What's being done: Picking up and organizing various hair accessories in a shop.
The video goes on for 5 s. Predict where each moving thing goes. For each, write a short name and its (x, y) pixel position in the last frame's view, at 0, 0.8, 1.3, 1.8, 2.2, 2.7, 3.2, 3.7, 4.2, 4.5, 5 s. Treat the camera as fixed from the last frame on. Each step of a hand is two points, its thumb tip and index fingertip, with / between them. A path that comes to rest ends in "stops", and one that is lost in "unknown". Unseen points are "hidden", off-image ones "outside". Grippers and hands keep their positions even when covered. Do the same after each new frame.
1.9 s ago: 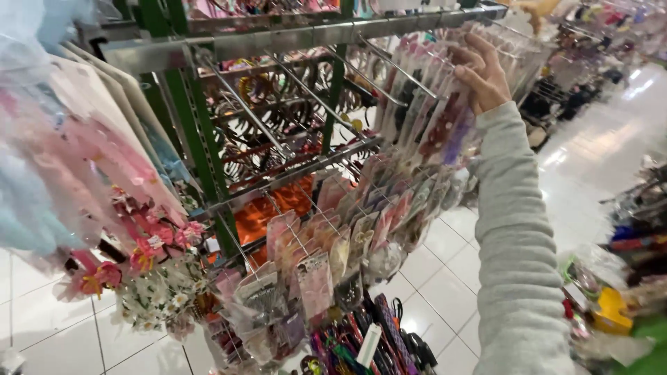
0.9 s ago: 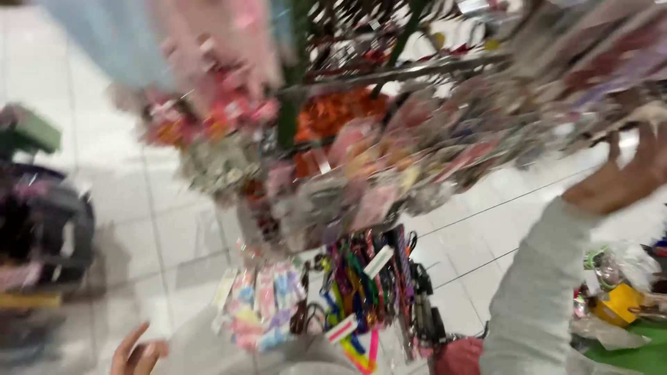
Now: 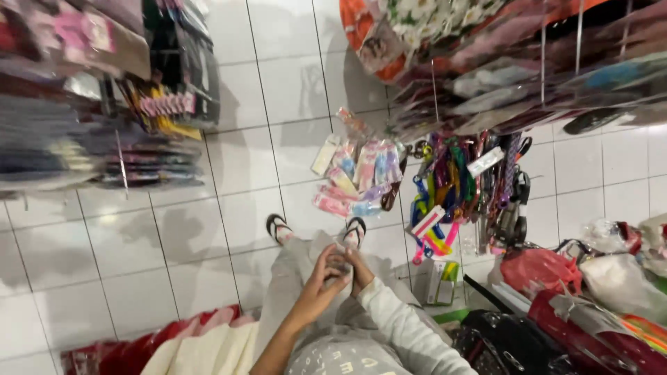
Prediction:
grey cleaning cloth: hidden (367, 250) (383, 191) (373, 180) (362, 163) (317, 176) (324, 160) (355, 146) (325, 166) (331, 180) (349, 164)
cream flower headband packet: (326, 155) (326, 155) (326, 155) (326, 155) (299, 173) (311, 166) (317, 178) (317, 173) (314, 171) (311, 172) (324, 173)
left hand: (345, 280)/(332, 246) (299, 253)/(288, 239) (280, 206)/(266, 196) (328, 182)/(308, 165) (319, 178)/(309, 164) (315, 182)/(322, 171) (336, 188)/(334, 169) (328, 179)/(337, 171) (311, 177)/(325, 169) (310, 175)/(321, 169) (335, 178)/(330, 169)
right hand: (350, 251)/(333, 247) (374, 242)/(382, 238) (387, 180)/(394, 179) (388, 168)/(387, 166) (385, 153)/(377, 151) (320, 196)/(310, 183) (329, 164)/(326, 153) (361, 137)/(364, 132) (323, 192)/(320, 177) (331, 203)/(325, 194) (345, 165)/(345, 157)

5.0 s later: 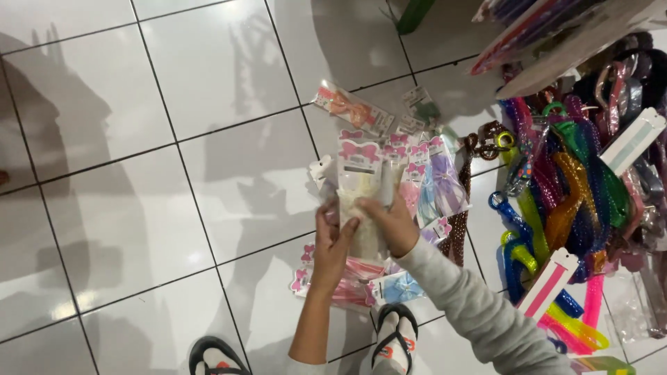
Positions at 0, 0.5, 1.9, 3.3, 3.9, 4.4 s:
grey cleaning cloth: (389, 190) (376, 213) (320, 224) (430, 213) (481, 185) (504, 187)
cream flower headband packet: (361, 203) (348, 226) (344, 225) (383, 221) (269, 200) (233, 183)
left hand: (356, 221)/(342, 200) (349, 212)/(334, 190) (296, 205)/(336, 185) (370, 233)/(369, 207) (265, 209)/(253, 197) (244, 205)/(207, 191)
right hand: (381, 192)/(379, 174) (353, 221)/(351, 217) (335, 255)/(327, 238) (409, 180)/(406, 179) (515, 147)/(507, 146) (542, 147)/(540, 135)

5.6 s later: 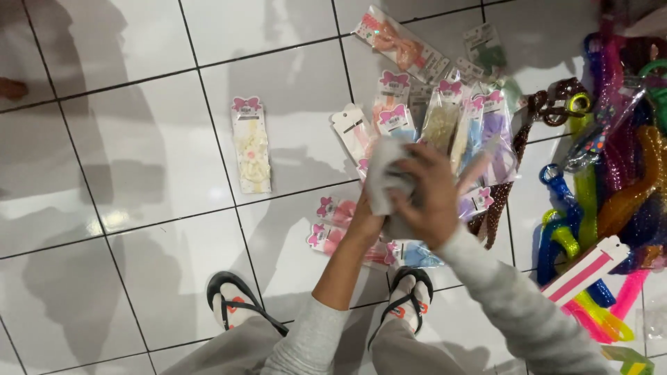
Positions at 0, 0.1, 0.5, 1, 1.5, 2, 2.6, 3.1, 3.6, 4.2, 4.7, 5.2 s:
grey cleaning cloth: (388, 179) (372, 187) (398, 210) (415, 222) (407, 237) (452, 192) (382, 235) (427, 236) (465, 204) (392, 226) (400, 205) (511, 186)
yellow bow headband packet: hidden hidden (396, 186) (390, 192) (379, 174) (406, 190) (364, 176) (410, 215) (446, 187) (401, 153) (344, 148) (307, 131)
light pink headband packet: (474, 170) (482, 180) (487, 185) stops
left hand: (390, 187)/(386, 171) (380, 185)/(381, 170) (373, 176)/(385, 169) (366, 170)/(376, 164) (352, 165)/(371, 152) (384, 177)/(378, 167) (360, 166)/(352, 157) (418, 201)/(412, 192) (427, 208)/(427, 192) (391, 173)/(375, 155) (332, 162)/(314, 154) (307, 146)/(289, 146)
right hand: (406, 189)/(407, 162) (383, 204)/(380, 171) (400, 246)/(402, 223) (403, 231)/(425, 195) (407, 230)/(406, 210) (461, 186)/(500, 156) (395, 250)/(385, 226) (421, 206)/(420, 190) (468, 164)/(466, 156) (381, 220)/(377, 207) (405, 218)/(401, 218) (536, 175)/(524, 175)

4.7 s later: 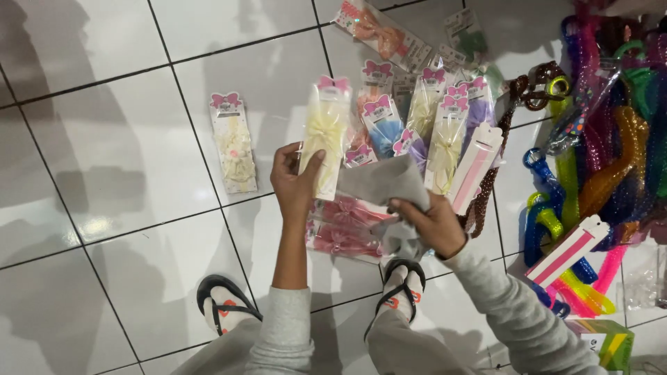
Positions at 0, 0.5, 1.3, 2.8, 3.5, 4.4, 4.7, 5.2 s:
grey cleaning cloth: (391, 193) (501, 165) (452, 196) (435, 143) (383, 169) (395, 183) (406, 183) (456, 154)
yellow bow headband packet: (325, 139) (289, 123) (298, 95) stops
yellow bow headband packet: (445, 148) (445, 148) (445, 148) (401, 196) (364, 171) (372, 175) (380, 181) (397, 190)
left hand: (318, 153)/(300, 147) (293, 139)/(275, 140) (344, 151)/(313, 126) (388, 167)/(411, 160) (347, 154)/(353, 146) (348, 154)/(367, 138) (364, 157)/(370, 141) (396, 180)/(394, 154)
right hand: (397, 205)/(393, 205) (525, 152)/(515, 153) (454, 161)/(475, 141) (442, 153)/(443, 130) (373, 210)/(367, 185) (401, 204)/(399, 182) (414, 190)/(415, 164) (451, 143)/(454, 124)

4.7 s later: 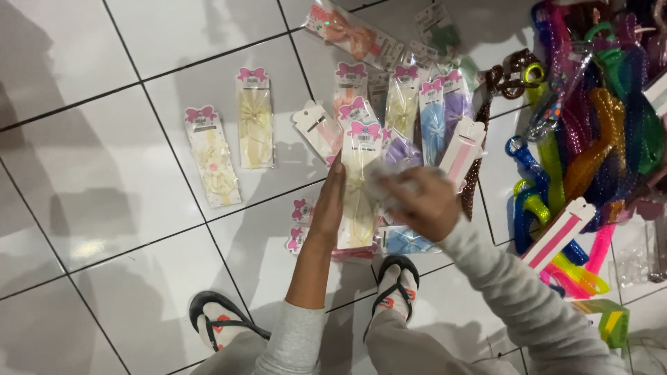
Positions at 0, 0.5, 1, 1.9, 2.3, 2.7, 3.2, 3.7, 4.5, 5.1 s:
grey cleaning cloth: (384, 185) (432, 150) (366, 226) (373, 175) (327, 255) (361, 227) (409, 206) (411, 211) (408, 142) (386, 204)
yellow bow headband packet: (359, 185) (377, 192) (348, 177) (359, 186) (273, 165) (240, 130) (249, 128) stops
yellow bow headband packet: (401, 104) (401, 104) (401, 104) (401, 104) (401, 104) (401, 104) (401, 104) (398, 129) (396, 173) (355, 158)
left hand: (339, 163)/(347, 146) (375, 183)/(372, 156) (330, 158)/(334, 138) (350, 178)/(368, 169) (292, 160)/(257, 126) (266, 138)/(217, 96) (360, 115)/(350, 96) (393, 133)/(386, 124) (378, 174)/(380, 153) (335, 152)/(340, 137)
right hand: (392, 191)/(389, 166) (425, 140)/(426, 122) (363, 239)/(363, 207) (369, 198)/(370, 170) (344, 278)/(325, 255) (366, 248)/(358, 223) (412, 199)/(413, 185) (425, 200)/(431, 182) (386, 172)/(396, 148) (364, 234)/(360, 223)

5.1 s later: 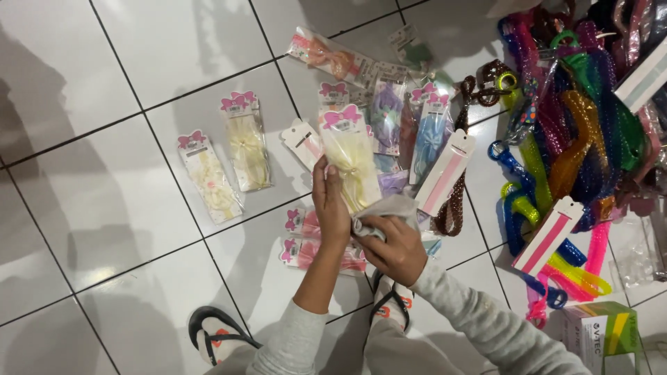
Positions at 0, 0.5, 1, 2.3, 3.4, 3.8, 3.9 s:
grey cleaning cloth: (386, 215) (391, 177) (417, 164) (385, 231) (454, 199) (454, 195) (458, 195)
yellow bow headband packet: (351, 161) (389, 157) (398, 216) (242, 141) (240, 149) stops
blue bow headband packet: (349, 161) (349, 161) (349, 161) (349, 161) (349, 161) (384, 169) (378, 167)
left hand: (333, 167)/(337, 154) (374, 186)/(361, 163) (387, 193)/(389, 176) (232, 142)/(222, 133) (361, 186)/(338, 157) (382, 190)/(372, 178) (377, 187)/(369, 177)
right hand: (366, 246)/(362, 234) (383, 224)/(379, 204) (424, 171)/(421, 153) (380, 231)/(382, 213) (475, 176)/(478, 168) (480, 172)/(477, 166) (495, 170)/(476, 168)

